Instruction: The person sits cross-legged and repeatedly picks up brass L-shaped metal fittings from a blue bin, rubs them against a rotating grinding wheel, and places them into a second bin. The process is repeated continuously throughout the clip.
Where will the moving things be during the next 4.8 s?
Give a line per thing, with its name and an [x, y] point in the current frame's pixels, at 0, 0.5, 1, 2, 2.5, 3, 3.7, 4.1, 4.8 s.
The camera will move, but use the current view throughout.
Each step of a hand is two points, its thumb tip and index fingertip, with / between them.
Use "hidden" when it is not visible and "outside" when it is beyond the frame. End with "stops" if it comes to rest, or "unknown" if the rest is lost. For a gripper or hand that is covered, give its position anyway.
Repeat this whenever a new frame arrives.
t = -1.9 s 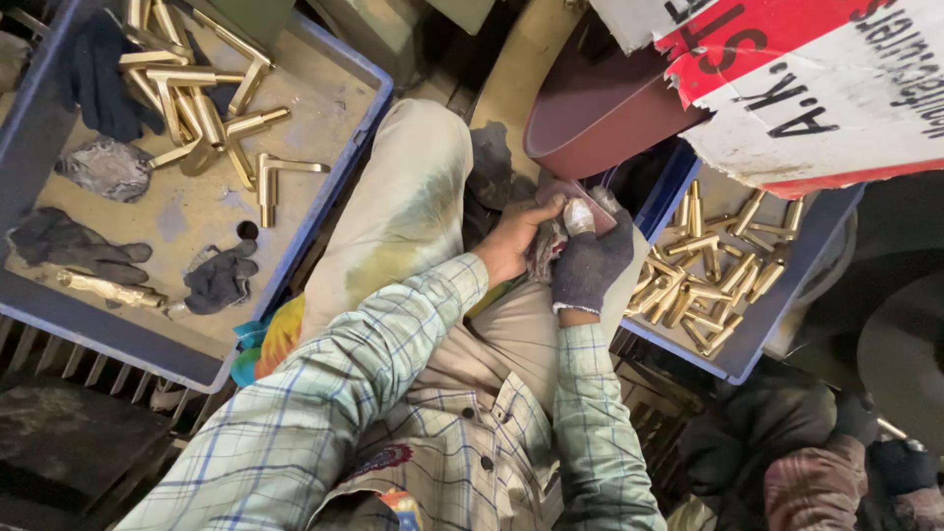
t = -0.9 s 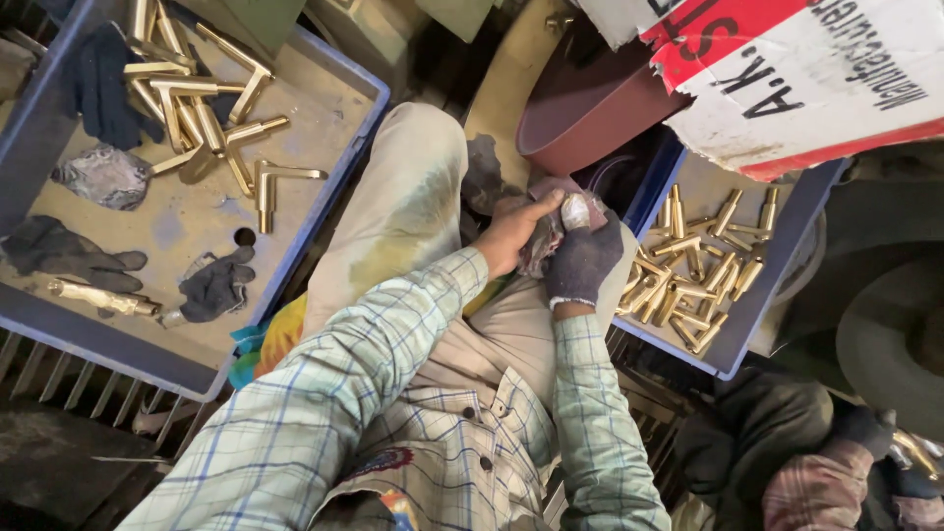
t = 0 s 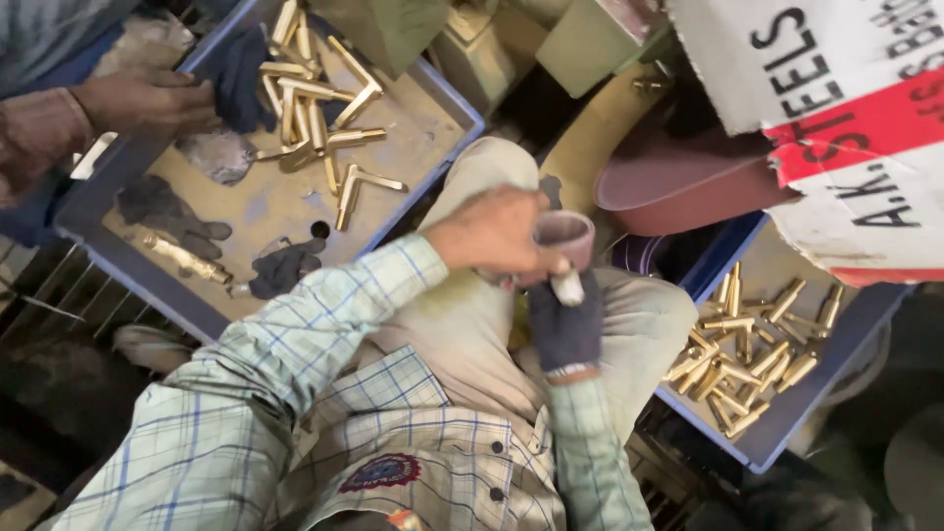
curved maroon sandpaper strip: [563, 240] [567, 209] [569, 208] [501, 217] [550, 9] hidden hidden hidden hidden
crumpled grey and pink rag: [504, 277] [552, 174] [551, 175] [439, 231] [458, 34] [408, 102] [368, 157] [383, 128] [610, 309]
L-shaped brass fitting: hidden hidden hidden hidden hidden hidden hidden [660, 339] [612, 392]
left hand: [564, 272]/[535, 220] [568, 215]/[562, 187] [562, 210]/[555, 182] [451, 265]/[460, 234] [482, 55]/[471, 41] unknown
right hand: [532, 276]/[544, 258] [538, 222]/[541, 212] [533, 227]/[538, 217] [476, 267]/[488, 233] [523, 269]/[572, 231] [712, 403]/[745, 396] [645, 334]/[669, 328] [670, 353]/[680, 342] [629, 374]/[615, 346]

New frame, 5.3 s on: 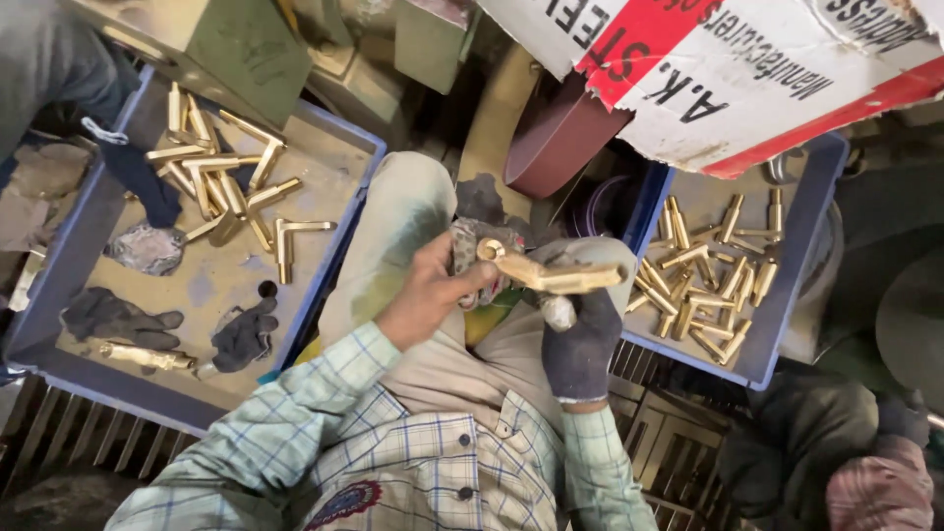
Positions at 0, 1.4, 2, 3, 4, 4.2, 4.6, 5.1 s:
crumpled grey and pink rag: [478, 254] [469, 204] [472, 192] [498, 231] [491, 223] [483, 222] [493, 220] [482, 218]
L-shaped brass fitting: [543, 276] [521, 215] [546, 207] [567, 245] [553, 234] [535, 232] [550, 229] [539, 228]
left hand: [491, 266]/[498, 246] [481, 185]/[482, 197] [489, 201]/[490, 184] [511, 234]/[518, 225] [503, 221]/[510, 211] [498, 215]/[503, 215] [505, 217]/[510, 215] [494, 217]/[498, 216]
right hand: [547, 288]/[562, 268] [540, 226]/[545, 218] [545, 217]/[553, 199] [563, 248]/[573, 234] [557, 255]/[565, 228] [548, 253]/[545, 242] [556, 230]/[559, 221] [545, 242]/[554, 226]

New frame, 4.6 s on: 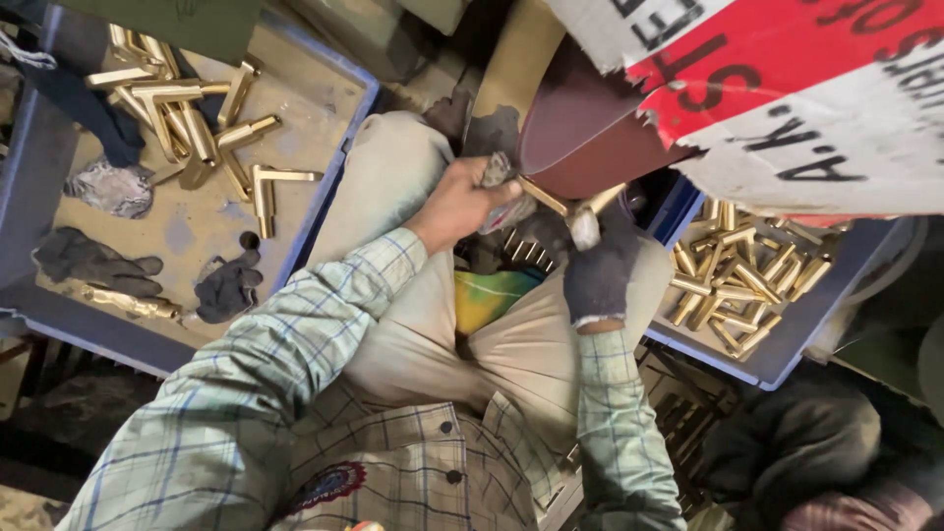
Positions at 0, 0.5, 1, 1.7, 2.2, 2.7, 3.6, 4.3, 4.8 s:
crumpled grey and pink rag: [503, 189] [489, 187] [477, 189] [472, 207] [472, 275] [478, 267] [501, 204] [492, 202] [499, 192]
L-shaped brass fitting: [569, 208] [557, 200] [544, 203] [545, 352] [486, 529] [512, 466] [509, 277] [524, 218] [534, 196]
left hand: [517, 188]/[524, 184] [503, 187]/[509, 184] [491, 188]/[498, 182] [496, 236]/[504, 208] [524, 318]/[519, 268] [506, 296]/[524, 258] [517, 207]/[526, 208] [509, 185]/[515, 189] [512, 175]/[522, 174]
right hand: [575, 211]/[581, 198] [562, 220]/[574, 201] [557, 227]/[563, 214] [561, 276]/[594, 247] [515, 370]/[573, 330] [536, 357]/[596, 324] [544, 278]/[532, 257] [565, 227]/[547, 215] [516, 212]/[526, 202]

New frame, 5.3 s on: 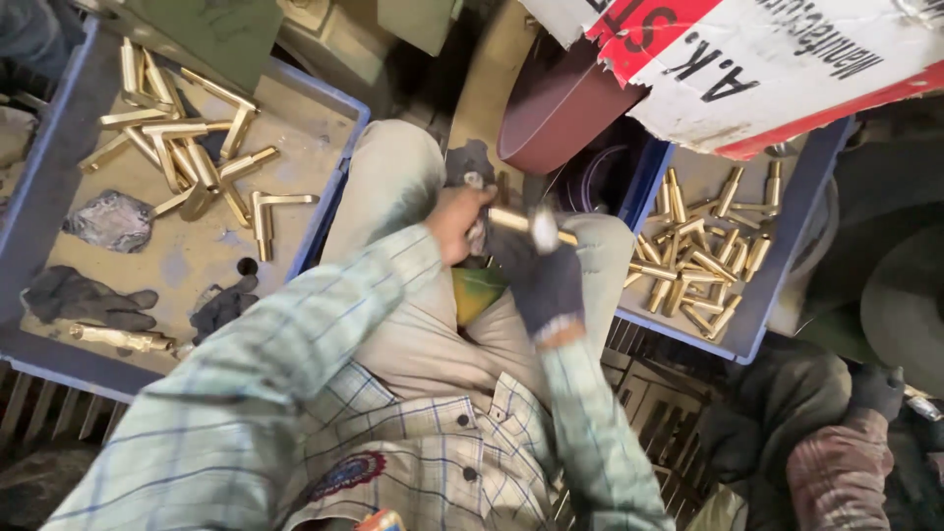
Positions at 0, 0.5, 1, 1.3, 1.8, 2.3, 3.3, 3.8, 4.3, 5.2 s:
crumpled grey and pink rag: [476, 214] [461, 243] [258, 217] [352, 187] [379, 174] [384, 183] [471, 241] [474, 198] [471, 195] [481, 190]
L-shaped brass fitting: [509, 220] [482, 289] [257, 154] [126, 134] stops
L-shaped brass fitting: hidden hidden hidden hidden [691, 259] [666, 283] [553, 264] [537, 208] [527, 205] [556, 209]
left hand: [493, 190]/[495, 199] [475, 246]/[483, 229] [228, 188]/[250, 179] [331, 162]/[353, 161] [375, 150]/[387, 149] [377, 149]/[390, 152] [490, 265]/[495, 231] [488, 202]/[490, 184] [482, 181]/[485, 186] [495, 201]/[500, 183]
right hand: [498, 241]/[511, 228] [473, 313]/[492, 281] [522, 285]/[535, 248] [592, 279]/[585, 256] [656, 300]/[668, 268] [646, 297]/[661, 282] [555, 273]/[568, 252] [548, 220]/[555, 202] [543, 216]/[543, 203] [556, 221]/[564, 202]

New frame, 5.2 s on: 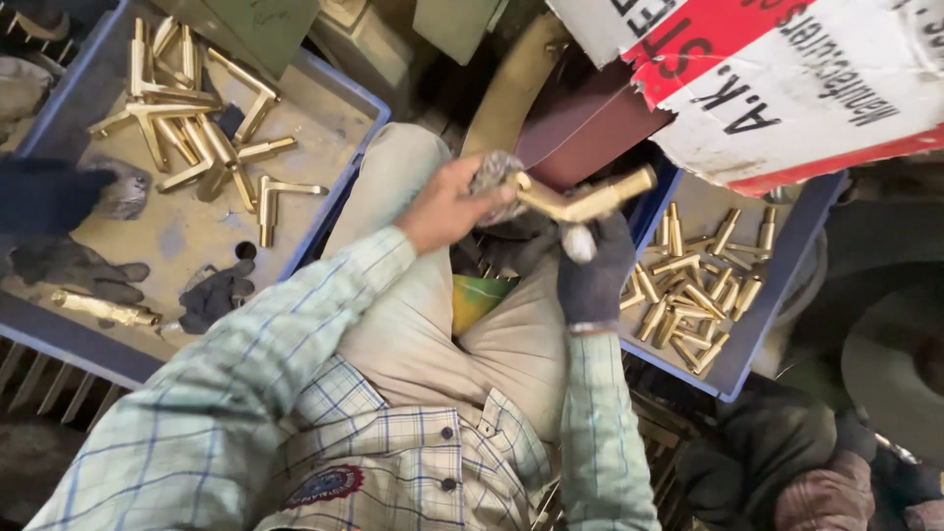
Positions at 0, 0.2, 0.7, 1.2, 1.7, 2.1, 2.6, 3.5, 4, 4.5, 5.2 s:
crumpled grey and pink rag: [497, 183] [492, 226] [508, 221] [503, 213] [509, 211] [500, 205] [488, 206] [483, 202] [495, 183] [504, 258] [508, 218]
L-shaped brass fitting: [568, 209] [575, 256] [573, 249] [557, 232] [569, 234] [558, 222] [534, 219] [530, 215] [567, 211] [591, 304] [513, 267]
left hand: [510, 194]/[516, 178] [506, 245]/[524, 208] [518, 231]/[525, 221] [514, 205]/[520, 204] [520, 210]/[529, 202] [514, 198]/[517, 200] [503, 195]/[503, 200] [495, 196]/[498, 199] [509, 190]/[515, 182] [529, 297]/[547, 250] [526, 223]/[534, 222]
right hand: [566, 221]/[576, 203] [568, 258]/[590, 233] [573, 253]/[587, 235] [558, 253]/[563, 235] [574, 241]/[573, 227] [571, 235]/[565, 218] [554, 231]/[556, 217] [550, 237]/[550, 221] [573, 221]/[572, 211] [588, 324]/[628, 296] [545, 283]/[532, 266]

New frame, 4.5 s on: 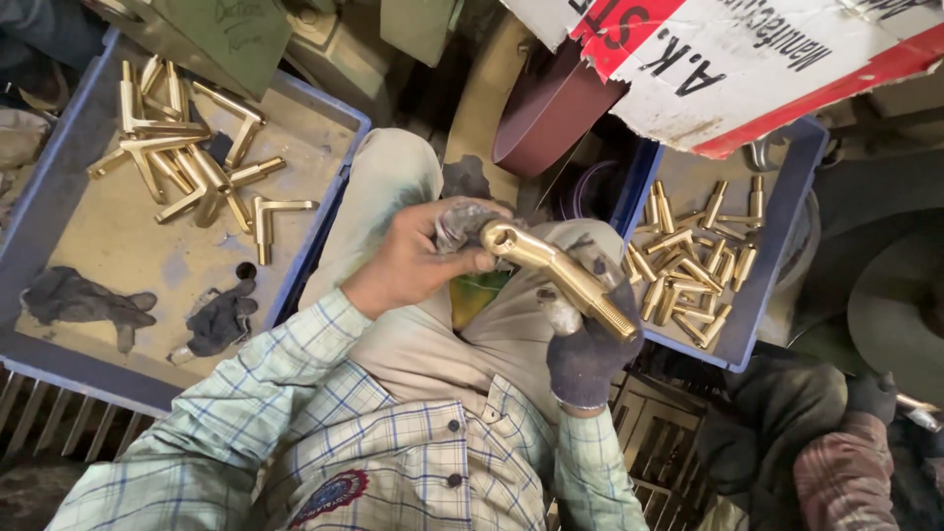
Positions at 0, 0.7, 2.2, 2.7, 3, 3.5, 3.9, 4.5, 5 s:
crumpled grey and pink rag: [466, 229] [480, 200] [475, 209] [470, 222] [448, 231] [250, 163] [220, 223] [268, 224] [458, 205]
L-shaped brass fitting: [556, 263] [490, 247] [504, 202] [497, 268] [478, 278] [314, 184] [252, 204] hidden hidden
left hand: [495, 263]/[507, 215] [498, 203]/[506, 202] [486, 186]/[491, 188] [485, 227]/[496, 220] [471, 237]/[483, 222] [264, 178]/[273, 164] [205, 192]/[227, 192] [253, 194]/[265, 193] [478, 231]/[478, 205]
right hand: [557, 282]/[592, 251] [522, 257]/[508, 243] [493, 210]/[508, 195] [496, 287]/[515, 259] [488, 294]/[498, 265] [651, 267]/[648, 250] [625, 277]/[637, 254] [616, 253]/[632, 246] [567, 183]/[578, 169]

